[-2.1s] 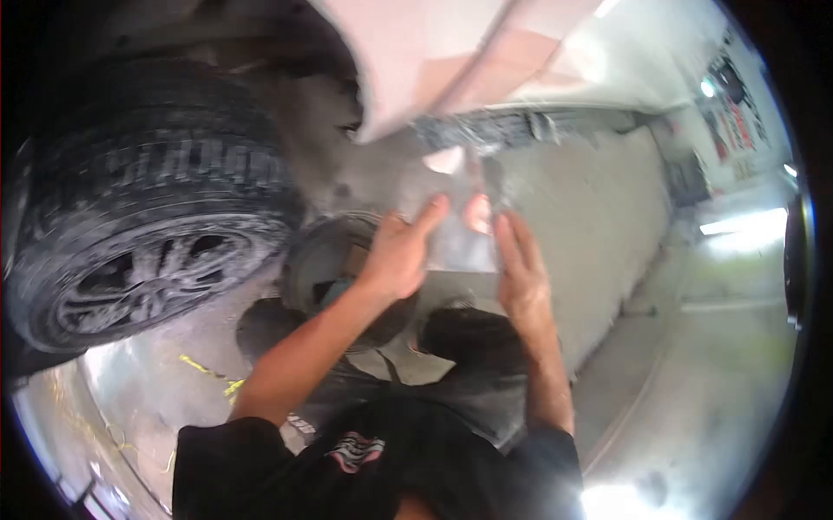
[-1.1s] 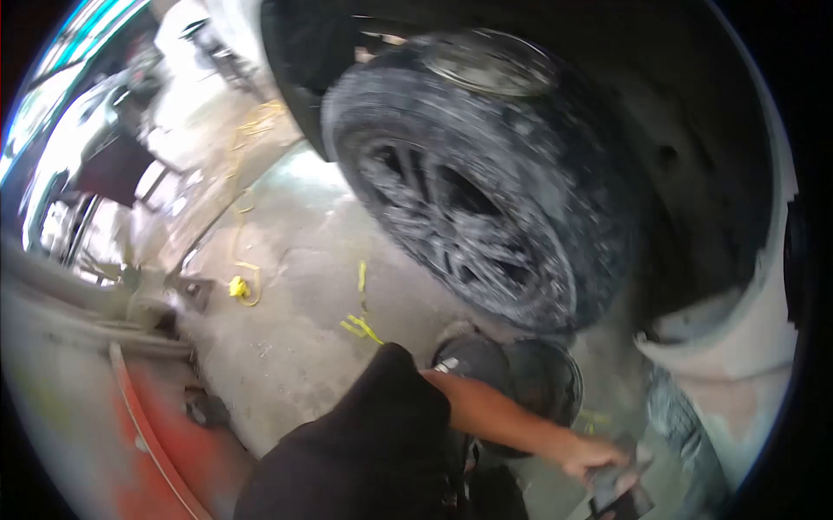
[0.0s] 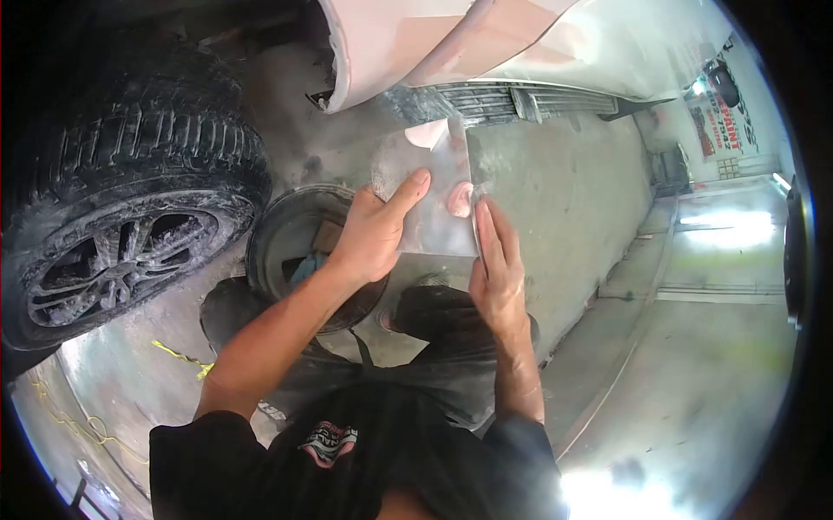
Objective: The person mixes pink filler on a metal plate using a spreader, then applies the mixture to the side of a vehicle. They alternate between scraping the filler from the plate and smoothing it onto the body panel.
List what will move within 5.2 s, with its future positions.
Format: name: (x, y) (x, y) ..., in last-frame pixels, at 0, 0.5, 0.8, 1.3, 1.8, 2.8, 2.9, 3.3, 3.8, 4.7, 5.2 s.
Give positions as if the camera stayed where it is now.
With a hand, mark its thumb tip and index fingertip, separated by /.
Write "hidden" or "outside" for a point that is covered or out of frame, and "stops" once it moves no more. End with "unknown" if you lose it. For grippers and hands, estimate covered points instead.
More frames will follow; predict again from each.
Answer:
flat metal spreader: (476, 195) (487, 212) (473, 222) (470, 189) (463, 251) (495, 215) (483, 222) (481, 212) (482, 192) (493, 248) (484, 230)
left hand: (422, 171)/(435, 165) (419, 169)/(426, 189) (426, 169)/(436, 191) (417, 168)/(426, 183) (423, 180)/(416, 192) (416, 169)/(422, 186) (415, 168)/(420, 189) (430, 172)/(432, 196) (419, 168)/(428, 183) (423, 166)/(436, 162) (423, 169)/(434, 185)
right hand: (487, 258)/(474, 214) (494, 258)/(483, 209) (492, 256)/(476, 214) (493, 249)/(478, 203) (455, 288)/(427, 261) (491, 261)/(479, 214) (486, 260)/(473, 216) (491, 256)/(476, 211) (499, 248)/(491, 200) (486, 273)/(498, 239) (501, 262)/(490, 217)

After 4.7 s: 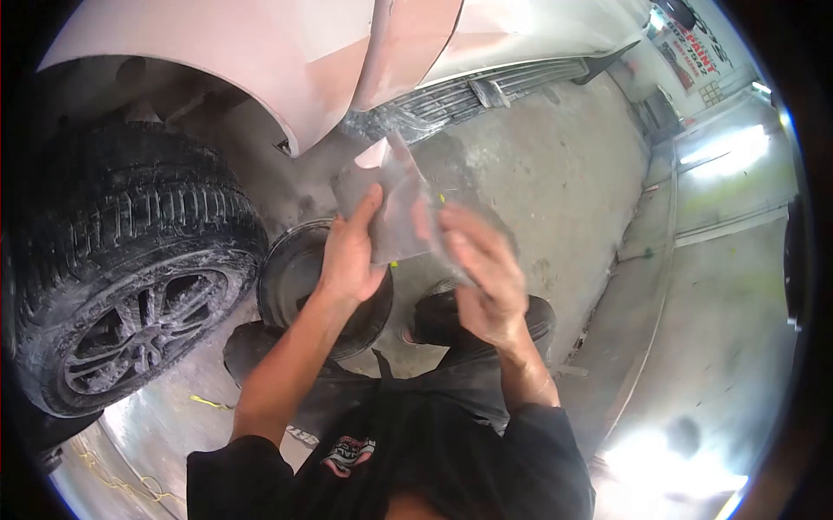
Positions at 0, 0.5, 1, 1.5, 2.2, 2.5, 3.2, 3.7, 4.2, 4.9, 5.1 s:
metal mixing plate with filler: (387, 204) (380, 196) (385, 204) (396, 204) (379, 202) (371, 184) (392, 207) (389, 204) (398, 210) (389, 199) (384, 189)
flat metal spreader: (445, 243) (447, 227) (443, 209) (472, 195) (435, 254) (455, 244) (450, 241) (448, 245) (463, 222) (442, 208) (486, 204)
left hand: (370, 185)/(387, 177) (371, 187)/(389, 199) (377, 189)/(392, 216) (389, 195)/(395, 219) (370, 185)/(391, 179) (356, 179)/(366, 163) (384, 205)/(389, 200) (377, 197)/(383, 189) (401, 208)/(409, 219) (378, 188)/(389, 177) (376, 187)/(383, 176)
right hand: (452, 267)/(440, 234) (473, 253)/(447, 214) (461, 250)/(434, 212) (481, 239)/(456, 198) (444, 276)/(434, 245) (465, 252)/(451, 218) (466, 260)/(466, 227) (459, 260)/(446, 234) (459, 261)/(436, 222) (454, 253)/(430, 216) (482, 246)/(465, 203)

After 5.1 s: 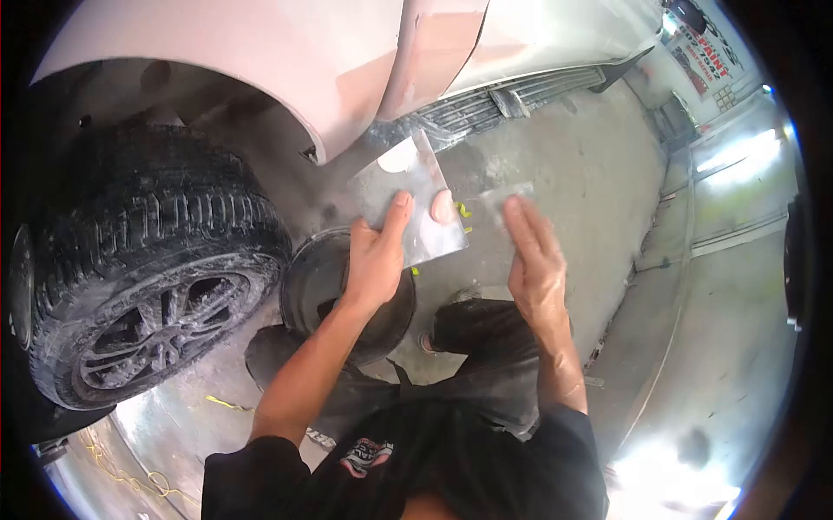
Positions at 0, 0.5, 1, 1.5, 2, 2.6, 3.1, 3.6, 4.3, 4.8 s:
metal mixing plate with filler: (411, 199) (407, 207) (401, 203) (414, 208) (412, 209) (431, 216) (423, 222) (412, 302) (401, 303) (432, 259)
flat metal spreader: (509, 214) (509, 211) (483, 227) hidden hidden (460, 246) (475, 254) (497, 334) (469, 299) (523, 268)
left hand: (404, 197)/(410, 186) (405, 202)/(417, 210) (391, 191)/(405, 193) (395, 188)/(403, 218) (397, 202)/(407, 207) (424, 223)/(422, 234) (413, 216)/(418, 204) (401, 297)/(420, 294) (390, 297)/(398, 315) (433, 257)/(430, 243)
right hand: (505, 256)/(489, 213) (489, 257)/(468, 213) (497, 253)/(467, 215) (454, 298)/(435, 276) (434, 270)/(437, 231) (471, 281)/(443, 256) (498, 294)/(489, 252) (501, 341)/(495, 317) (474, 309)/(469, 293) (528, 293)/(528, 269)

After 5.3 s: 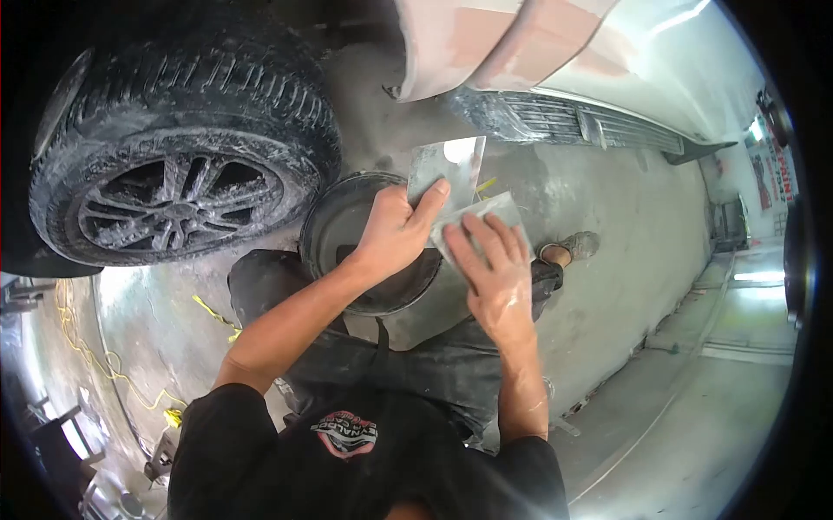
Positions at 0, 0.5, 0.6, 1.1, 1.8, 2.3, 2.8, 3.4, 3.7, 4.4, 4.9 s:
metal mixing plate with filler: (444, 190) (425, 169) (417, 161) (426, 172) (423, 162) (388, 145) (387, 147) (422, 216) (456, 220) (423, 194) (428, 194)
flat metal spreader: (482, 234) (485, 206) (453, 222) (522, 213) (471, 236) (488, 212) (474, 200) (552, 150) (548, 55) (521, 23) (541, 24)
left hand: (447, 189)/(449, 204) (409, 151)/(429, 151) (415, 152)/(436, 148) (426, 167)/(438, 167) (408, 153)/(427, 148) (391, 150)/(409, 159) (392, 151)/(412, 157) (427, 205)/(427, 213) (465, 215)/(467, 222) (445, 208)/(448, 210) (453, 216)/(454, 215)
right hand: (478, 272)/(455, 229) (480, 251)/(485, 213) (473, 245)/(459, 206) (531, 250)/(528, 202) (475, 252)/(465, 214) (483, 241)/(472, 198) (467, 237)/(451, 197) (555, 163)/(554, 135) (545, 76)/(556, 42) (504, 51)/(531, 8) (530, 59)/(553, 22)

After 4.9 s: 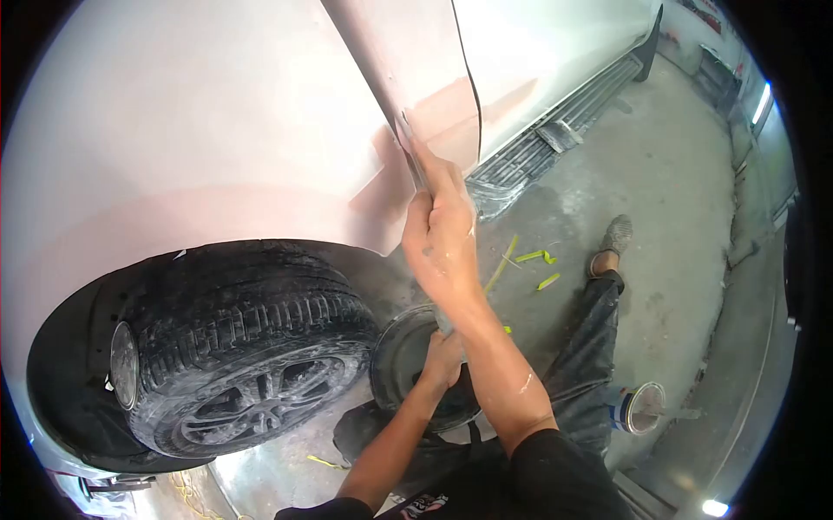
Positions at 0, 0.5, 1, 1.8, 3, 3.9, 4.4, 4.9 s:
metal mixing plate with filler: (445, 322) (482, 316) (479, 315) (484, 316) (459, 320) (412, 309) (430, 310) (437, 310)
flat metal spreader: (411, 161) (392, 171) (391, 174) (412, 181) (338, 251) (487, 325) (529, 272) (410, 185)
left hand: (474, 329)/(477, 324) (474, 328)/(476, 322) (477, 328)/(478, 320) (480, 331)/(477, 321) (451, 312)/(433, 301) (410, 313)/(427, 317) (420, 309)/(435, 315) (432, 308)/(444, 313)
right hand: (426, 204)/(419, 147) (413, 219)/(405, 158) (402, 219)/(396, 154) (416, 219)/(408, 156) (350, 286)/(333, 221) (490, 351)/(464, 326) (533, 290)/(522, 258) (414, 198)/(404, 169)

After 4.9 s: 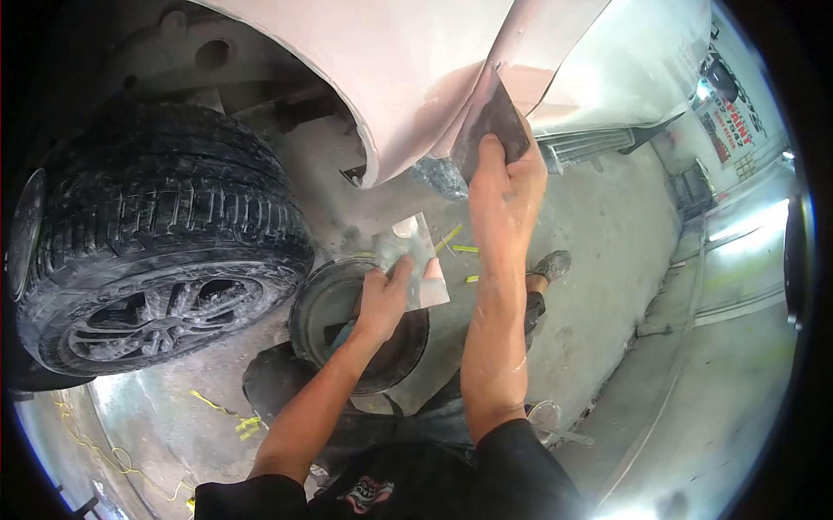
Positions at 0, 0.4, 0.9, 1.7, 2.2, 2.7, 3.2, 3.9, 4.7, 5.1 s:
metal mixing plate with filler: (411, 264) (415, 264) (417, 265) (417, 265) (448, 293) (417, 263) (416, 263) (420, 224) (416, 263) (406, 269)
flat metal spreader: (491, 127) (488, 127) (471, 122) (474, 117) (403, 139) (488, 122) (486, 119) (425, 127) (487, 119) (455, 113)
right hand: (494, 140)/(488, 111) (489, 132)/(485, 102) (477, 146)/(480, 101) (461, 140)/(478, 92) (404, 187)/(420, 117) (492, 136)/(490, 103) (484, 136)/(491, 97) (433, 185)/(452, 112) (486, 136)/(492, 98) (441, 150)/(462, 94)

